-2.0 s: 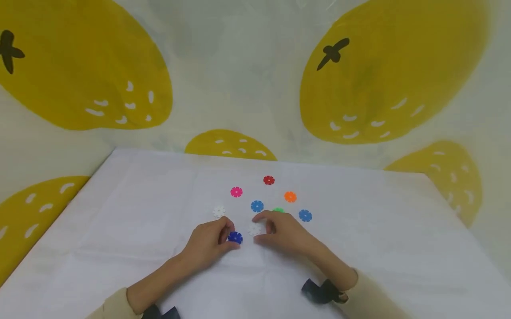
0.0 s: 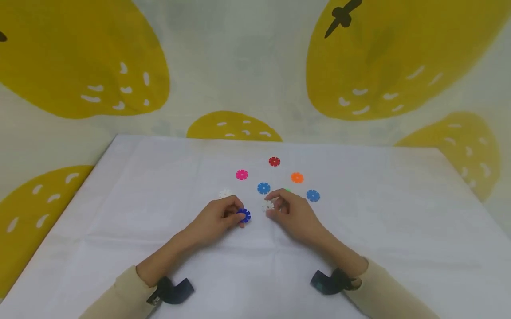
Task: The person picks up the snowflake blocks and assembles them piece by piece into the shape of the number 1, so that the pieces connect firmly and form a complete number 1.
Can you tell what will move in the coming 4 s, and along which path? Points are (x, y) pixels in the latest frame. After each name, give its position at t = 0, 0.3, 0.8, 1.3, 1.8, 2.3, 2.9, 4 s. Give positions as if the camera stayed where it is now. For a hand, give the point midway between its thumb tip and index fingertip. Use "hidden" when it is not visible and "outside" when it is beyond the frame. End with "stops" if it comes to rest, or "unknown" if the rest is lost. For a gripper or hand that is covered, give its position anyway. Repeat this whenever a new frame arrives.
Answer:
dark blue snowflake block: (244, 215) (255, 209) stops
left hand: (249, 215) (259, 211) (261, 213) stops

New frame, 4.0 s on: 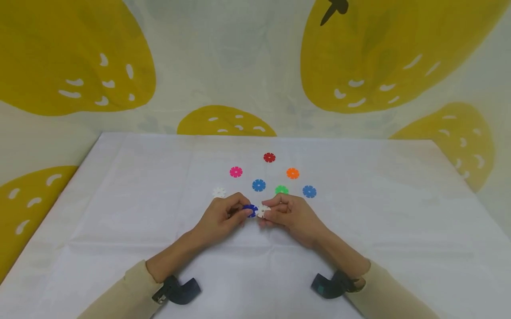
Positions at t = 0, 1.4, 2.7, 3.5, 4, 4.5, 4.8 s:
right hand: (268, 211) (269, 206) (271, 199) (269, 206) (274, 202) (270, 207) (268, 210)

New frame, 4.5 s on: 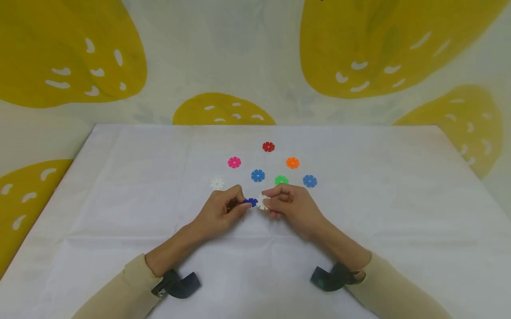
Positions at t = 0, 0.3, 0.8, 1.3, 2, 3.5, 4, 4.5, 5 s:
dark blue snowflake block: (251, 203) (251, 204) (252, 206) (252, 207) (249, 201) (237, 197) stops
white snowflake block: (263, 202) (263, 204) (264, 204) (264, 205) (259, 199) (247, 198) stops
right hand: (269, 200) (268, 202) (269, 200) (270, 200) (267, 197) (288, 181) (286, 181) stops

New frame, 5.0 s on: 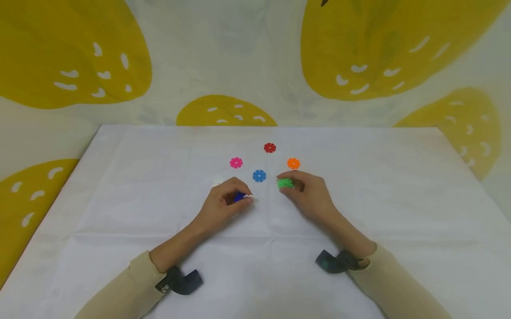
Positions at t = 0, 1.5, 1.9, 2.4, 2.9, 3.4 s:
green snowflake block: (285, 183) (265, 200) (263, 202) (262, 207) (262, 205) (263, 202)
right hand: (285, 185) (270, 197) (268, 200) (267, 205) (268, 201) (267, 200)

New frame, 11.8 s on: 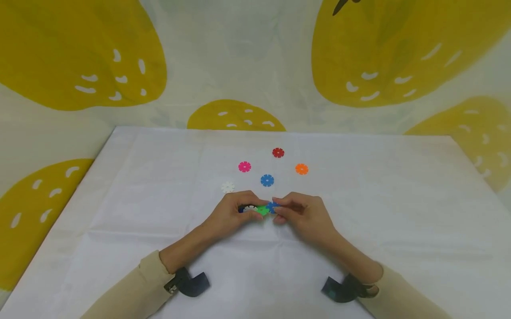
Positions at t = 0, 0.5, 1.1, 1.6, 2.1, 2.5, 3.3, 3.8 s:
right hand: (279, 210) (277, 210) (282, 202) (279, 204) (278, 211) (276, 211) (305, 168) (308, 168)

